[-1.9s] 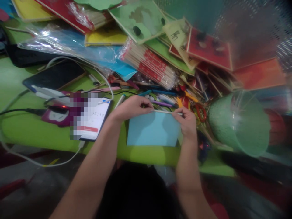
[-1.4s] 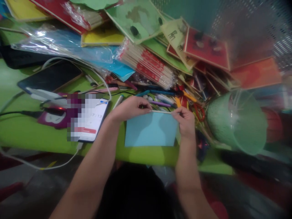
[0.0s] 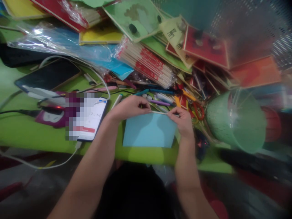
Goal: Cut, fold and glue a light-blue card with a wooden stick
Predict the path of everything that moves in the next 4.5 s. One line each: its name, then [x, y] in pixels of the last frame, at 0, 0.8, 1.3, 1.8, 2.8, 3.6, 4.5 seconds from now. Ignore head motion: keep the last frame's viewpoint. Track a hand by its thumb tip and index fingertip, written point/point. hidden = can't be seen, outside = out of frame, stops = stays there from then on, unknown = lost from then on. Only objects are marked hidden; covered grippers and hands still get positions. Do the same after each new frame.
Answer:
light-blue card: [149, 130] [153, 137] [150, 145] [150, 143] [150, 142] [147, 139] [148, 140]
thin wooden stick: [155, 112] [155, 119] [137, 132] [139, 129] [139, 125] [136, 121] [137, 122]
dark-blue hot glue gun: [201, 145] [201, 145] [201, 145] [201, 145] [201, 145] [201, 138] [210, 145]
left hand: [152, 111]/[150, 112] [145, 123]/[146, 122] [128, 143]/[129, 139] [138, 133]/[141, 125] [139, 126]/[144, 116] [135, 125]/[140, 115] [135, 124]/[139, 116]
right hand: [166, 113]/[169, 116] [177, 107]/[174, 111] [172, 108]/[170, 111] [155, 114]/[151, 111] [173, 154]/[176, 163] [198, 146]/[196, 141] [205, 154]/[205, 151]

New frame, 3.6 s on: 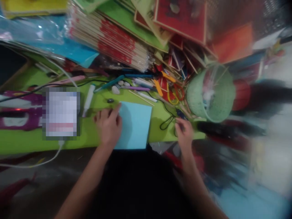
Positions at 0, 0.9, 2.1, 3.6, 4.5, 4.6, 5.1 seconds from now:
dark-blue hot glue gun: [181, 117] [188, 122] [144, 110] [139, 111] [142, 110] [141, 110] [144, 111]
right hand: [177, 124]/[176, 120] [183, 130]/[183, 127] [140, 114]/[139, 117] [135, 115]/[142, 123] [137, 115]/[143, 122] [136, 115]/[143, 123] [140, 115]/[140, 116]

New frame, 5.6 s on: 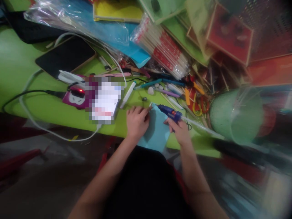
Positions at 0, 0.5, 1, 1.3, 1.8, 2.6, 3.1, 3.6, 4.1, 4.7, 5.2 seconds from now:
dark-blue hot glue gun: [172, 114] [170, 114] [174, 115] [176, 116] [178, 117] [176, 116] [179, 118] [177, 117] [177, 117] [179, 119] [179, 119]
right hand: [167, 118]/[167, 125] [167, 118]/[167, 126] [170, 119]/[170, 127] [171, 120]/[171, 127] [173, 121]/[173, 129] [172, 120]/[172, 127] [176, 121]/[171, 122] [174, 121]/[172, 126] [174, 121]/[173, 128] [176, 122]/[175, 129] [176, 123]/[175, 130]

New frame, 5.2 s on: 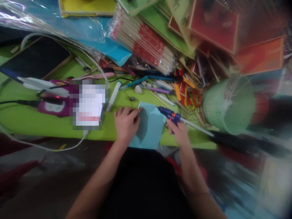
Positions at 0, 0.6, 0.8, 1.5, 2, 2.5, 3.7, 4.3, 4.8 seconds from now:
dark-blue hot glue gun: [171, 116] [173, 116] [176, 117] [174, 116] [173, 117] [180, 119] [181, 119] [178, 119] [182, 120]
right hand: [167, 120]/[168, 127] [169, 121]/[169, 127] [172, 122]/[172, 129] [171, 121]/[170, 128] [171, 121]/[170, 128] [177, 123]/[175, 130] [177, 124]/[177, 132] [175, 123]/[176, 132] [179, 124]/[178, 132]

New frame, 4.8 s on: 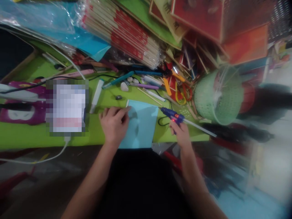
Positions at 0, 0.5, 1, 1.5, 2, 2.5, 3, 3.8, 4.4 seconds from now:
dark-blue hot glue gun: [173, 116] [173, 116] [171, 115] [172, 116] [167, 115] [170, 116] [192, 125] [191, 121] [191, 121]
right hand: [171, 120]/[170, 128] [170, 120]/[170, 128] [168, 120]/[169, 128] [170, 121]/[171, 130] [164, 119]/[166, 127] [167, 120]/[167, 128] [193, 124]/[185, 127] [173, 106]/[170, 105] [161, 100]/[159, 102]

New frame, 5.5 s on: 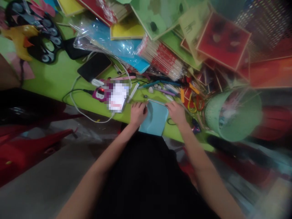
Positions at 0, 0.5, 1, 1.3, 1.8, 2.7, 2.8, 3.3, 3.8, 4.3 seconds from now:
right hand: [168, 106]/[164, 106] [168, 104]/[165, 105] [168, 104]/[165, 105] [176, 107]/[172, 105] [170, 112]/[166, 104] [168, 111]/[166, 104] [166, 111]/[164, 103] [153, 109]/[150, 100] stops

